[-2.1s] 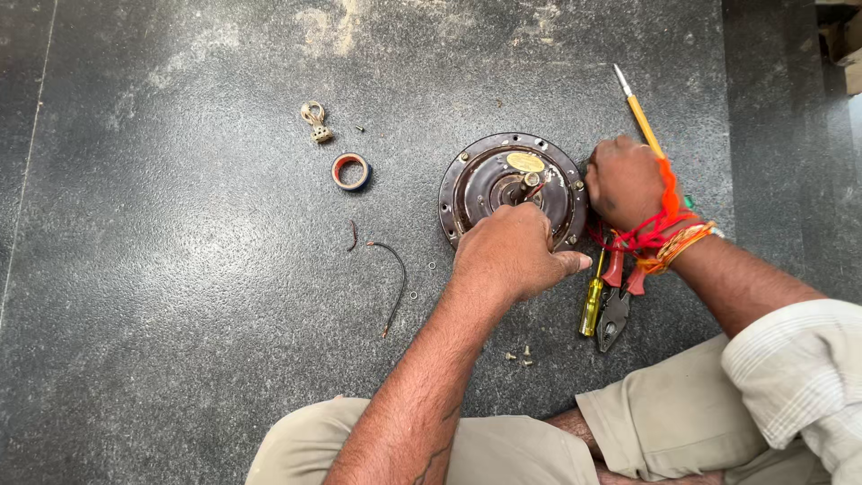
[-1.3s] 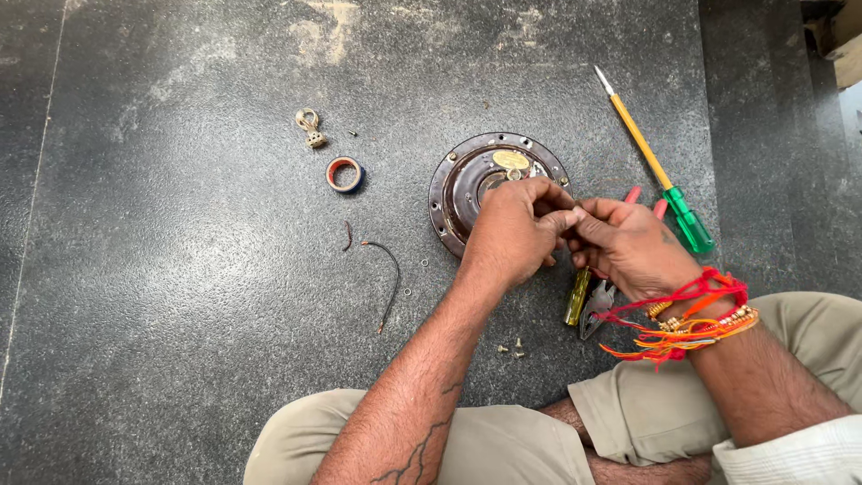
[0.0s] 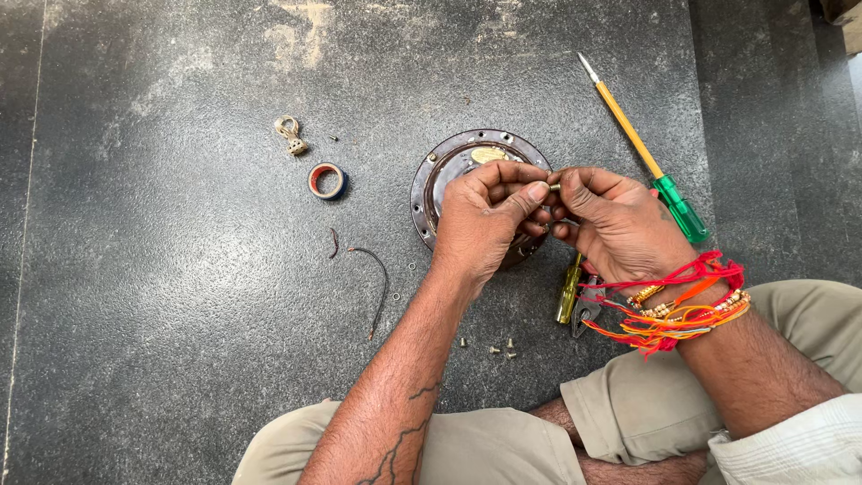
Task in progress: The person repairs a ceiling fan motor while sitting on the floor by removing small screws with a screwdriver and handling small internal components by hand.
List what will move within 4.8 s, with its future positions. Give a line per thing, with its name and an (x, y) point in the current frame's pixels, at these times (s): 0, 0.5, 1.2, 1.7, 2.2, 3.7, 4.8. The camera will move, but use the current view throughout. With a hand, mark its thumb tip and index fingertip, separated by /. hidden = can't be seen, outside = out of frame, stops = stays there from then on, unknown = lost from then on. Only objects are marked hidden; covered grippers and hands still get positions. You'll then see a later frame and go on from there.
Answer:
small metal screw: (555, 187) (555, 179) (558, 177) (556, 174) (547, 175) hidden (533, 243)
left hand: (542, 186)/(546, 178) (546, 182)/(548, 177) (548, 179)/(558, 169) (548, 183)/(554, 167) (540, 178)/(547, 165) (470, 175)/(417, 164) (467, 185)/(397, 165)
right hand: (573, 178)/(553, 186) (569, 175)/(552, 186) (575, 168)/(552, 182) (576, 164)/(556, 176) (566, 177)/(548, 181) (526, 253)/(531, 245) (539, 243)/(543, 232)

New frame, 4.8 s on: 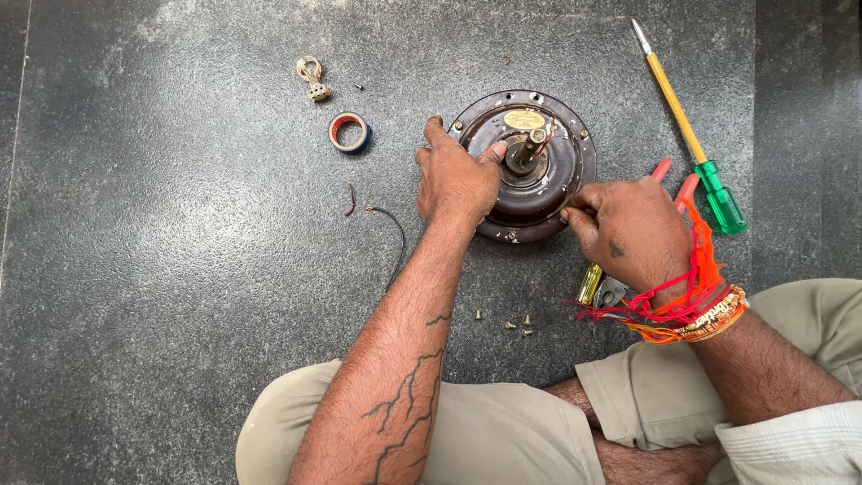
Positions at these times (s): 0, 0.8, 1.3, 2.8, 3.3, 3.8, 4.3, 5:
small metal screw: (527, 319) (527, 319) (527, 319) hidden hidden hidden (541, 188) (565, 158)
tiny metal washer: hidden hidden hidden (427, 237) (458, 223) (493, 207) (534, 189) hidden
left hand: (499, 151)/(426, 123) (500, 149)/(426, 121) (499, 149)/(427, 119) (400, 183)/(394, 170) (424, 228)/(409, 201) (535, 209)/(521, 225) (532, 191)/(528, 197) (536, 167)/(513, 195)
right hand: (568, 218)/(572, 208) (569, 224)/(564, 209) (560, 222)/(572, 213) (518, 345)/(517, 329) (522, 286)/(511, 272) (539, 208)/(527, 194) (548, 197)/(541, 182) (565, 173)/(565, 158)

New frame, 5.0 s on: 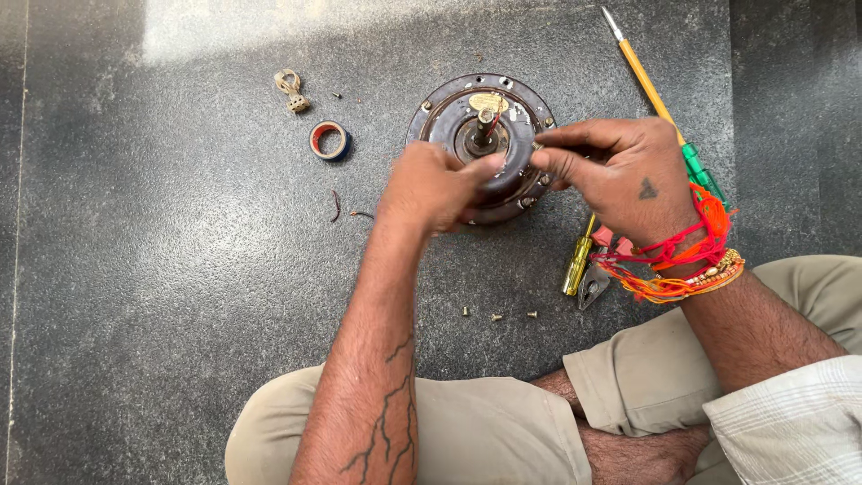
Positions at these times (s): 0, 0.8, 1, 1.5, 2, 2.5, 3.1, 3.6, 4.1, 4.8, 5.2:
small metal screw: (536, 147) (569, 146) (552, 176) (545, 175) (542, 179) (539, 176) (545, 177) (540, 177) (542, 175) stops
left hand: (511, 158)/(494, 188) (457, 159)/(427, 126) (454, 155)/(427, 120) (456, 154)/(426, 122) (456, 154)/(426, 122) (457, 154)/(426, 121) (458, 155)/(427, 122) (457, 154)/(427, 123) (458, 156)/(428, 125) (461, 152)/(428, 120) (468, 155)/(432, 137)
right hand: (540, 162)/(541, 147) (577, 145)/(576, 126) (567, 180)/(557, 165) (555, 181)/(552, 166) (547, 182)/(558, 168) (543, 184)/(553, 168) (560, 179)/(550, 165) (549, 185)/(562, 174) (546, 182)/(570, 173) (479, 274)/(489, 255) (439, 323)/(415, 282)

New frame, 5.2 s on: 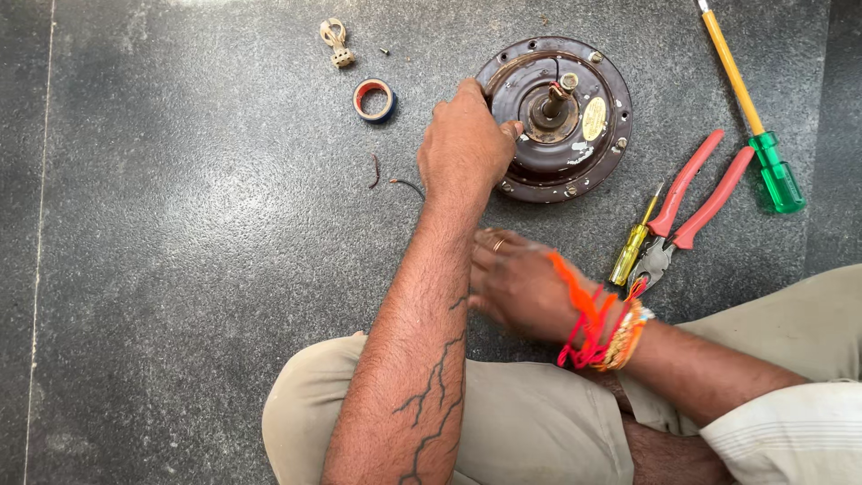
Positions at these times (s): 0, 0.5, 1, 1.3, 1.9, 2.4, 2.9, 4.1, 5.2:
tiny metal washer: hidden (516, 235) hidden hidden hidden hidden hidden hidden (615, 94)
left hand: (520, 128)/(480, 106) (519, 127)/(479, 99) (517, 126)/(479, 102) (519, 126)/(482, 100) (522, 126)/(484, 103) (520, 128)/(483, 98) (521, 129)/(484, 104) (544, 61)/(523, 56) (603, 96)/(613, 76)
right hand: (473, 304)/(451, 260) (500, 315)/(503, 303) (520, 248)/(513, 236) (525, 240)/(521, 230) (526, 250)/(524, 241) (523, 257)/(524, 245) (527, 259)/(535, 249) (532, 254)/(545, 251) (637, 101)/(623, 91)

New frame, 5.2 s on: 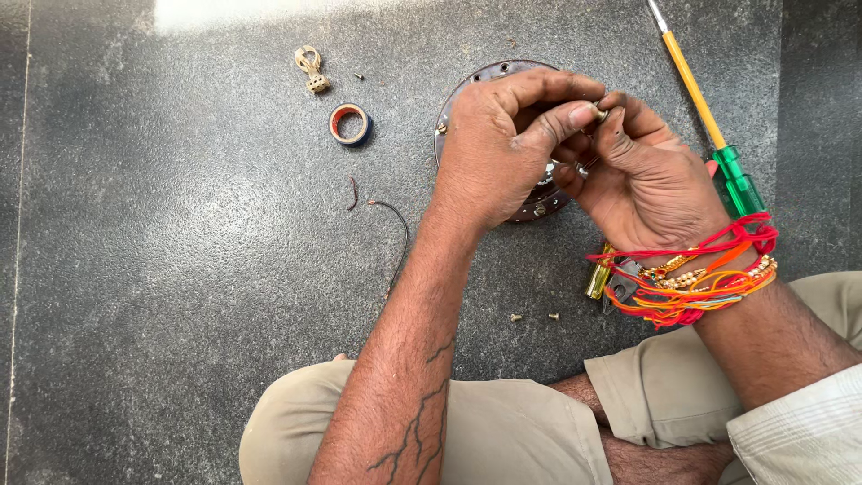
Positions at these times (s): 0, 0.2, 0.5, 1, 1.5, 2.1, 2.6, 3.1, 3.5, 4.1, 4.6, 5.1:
small metal screw: (599, 113) (592, 115) (596, 113) (628, 81) (604, 129) (596, 139) (595, 133) (598, 140) (599, 141) (598, 134) (598, 133) (596, 144)
left hand: (582, 112)/(593, 91) (579, 111)/(590, 92) (579, 114)/(589, 104) (542, 72)/(529, 102) (478, 145)/(442, 136) (476, 139)/(441, 126) stops
right hand: (617, 117)/(602, 107) (612, 121)/(602, 110) (606, 119)/(609, 93) (646, 76)/(637, 71) (610, 127)/(609, 121) (604, 140)/(610, 127) (599, 137)/(606, 128) (601, 148)/(607, 135) (604, 146)/(615, 134) (602, 138)/(616, 126) (603, 137)/(615, 137) (596, 164)/(607, 145)

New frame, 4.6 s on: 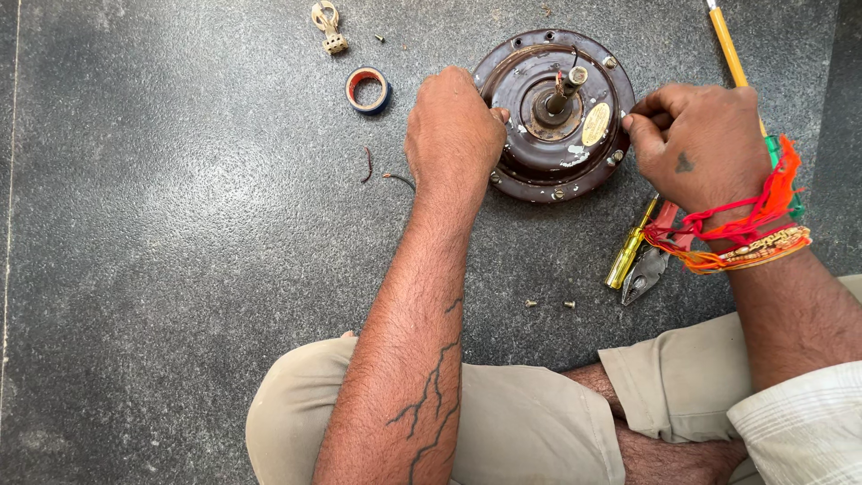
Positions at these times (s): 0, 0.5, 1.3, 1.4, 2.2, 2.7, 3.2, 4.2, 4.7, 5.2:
small metal screw: (570, 304) (570, 304) (570, 304) (570, 304) (570, 304) (570, 304) (586, 250) (639, 78) hidden hidden
left hand: (506, 114)/(470, 104) (505, 115)/(472, 109) (505, 115)/(470, 109) (505, 112)/(468, 103) (504, 111)/(468, 108) (505, 117)/(473, 114) (510, 115)/(473, 108) (639, 95)/(635, 51) (614, 31)/(613, 32) (679, 153)/(672, 135)
right hand: (627, 121)/(639, 121) (619, 148)/(631, 130) (628, 138)/(627, 121) (629, 137)/(629, 124) (631, 131)/(639, 126) (595, 234)/(619, 228) (540, 308)/(524, 292) (669, 63)/(642, 71) (711, 48)/(706, 53) (726, 178)/(737, 163)

